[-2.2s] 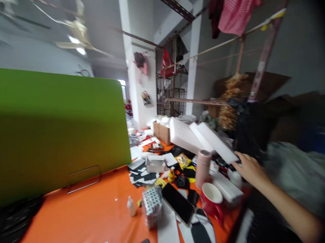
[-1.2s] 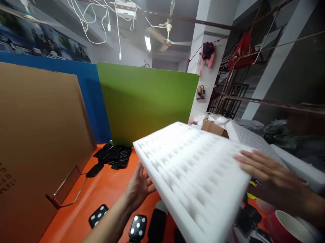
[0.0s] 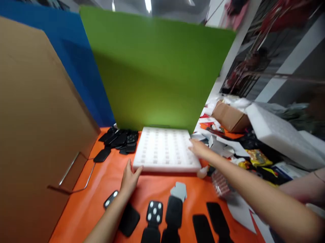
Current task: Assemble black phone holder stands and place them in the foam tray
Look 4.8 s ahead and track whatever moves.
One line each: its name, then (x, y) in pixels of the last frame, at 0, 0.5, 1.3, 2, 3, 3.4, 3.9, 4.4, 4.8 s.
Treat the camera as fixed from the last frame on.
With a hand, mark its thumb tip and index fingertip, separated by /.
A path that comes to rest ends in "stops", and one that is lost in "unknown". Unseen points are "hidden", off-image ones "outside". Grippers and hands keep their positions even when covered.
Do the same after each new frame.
black hinged phone stand: (173, 219) (173, 241) (158, 199) (156, 141) (149, 123) stops
black hinged phone stand: (218, 221) (218, 221) (218, 221) (218, 221) (218, 221) (222, 232) (210, 200) (148, 124) (148, 127)
black hinged phone stand: (203, 229) (203, 229) (203, 229) (203, 229) (203, 229) outside outside (130, 138) (142, 125)
left hand: (139, 166)/(131, 158) outside (151, 206)/(156, 213) (143, 173)/(143, 163) (144, 173)/(144, 160) outside/(208, 220) outside (122, 135)/(125, 132) (139, 121)/(141, 122)
right hand: (188, 149)/(185, 141) (176, 226)/(164, 216) (176, 190)/(175, 189) (157, 136)/(159, 138) (171, 162)/(171, 161) (214, 222)/(226, 214) (213, 192)/(209, 187) (152, 121)/(150, 121) (148, 125)/(148, 126)

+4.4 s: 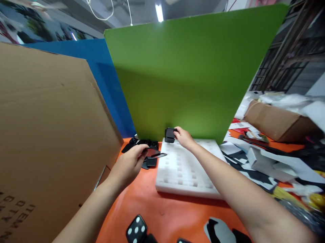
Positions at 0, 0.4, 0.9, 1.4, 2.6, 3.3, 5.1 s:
black hinged phone stand: (154, 154) (164, 136) (170, 140) stops
pile of black stand parts: (142, 147) (142, 147) (142, 147) (143, 151) (145, 164) (138, 184) (132, 182)
left hand: (145, 152)/(148, 149) (161, 133)/(163, 133) (169, 137)/(171, 137) (139, 141)/(132, 139) (158, 147)/(156, 143) (149, 153)/(149, 148) unknown
right hand: (175, 132)/(172, 132) (170, 136)/(169, 136) (181, 136)/(180, 137) (180, 137)/(182, 137) (178, 138)/(179, 139) (178, 139)/(178, 140) unknown

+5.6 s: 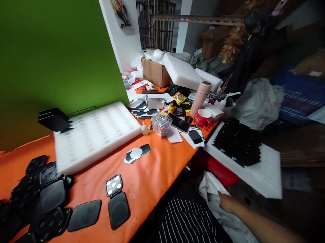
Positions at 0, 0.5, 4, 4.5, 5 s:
black hinged phone stand: hidden (120, 208) hidden hidden (140, 196)
right hand: (221, 206)/(215, 199) (180, 189)/(180, 196) (173, 118)/(168, 121) unknown

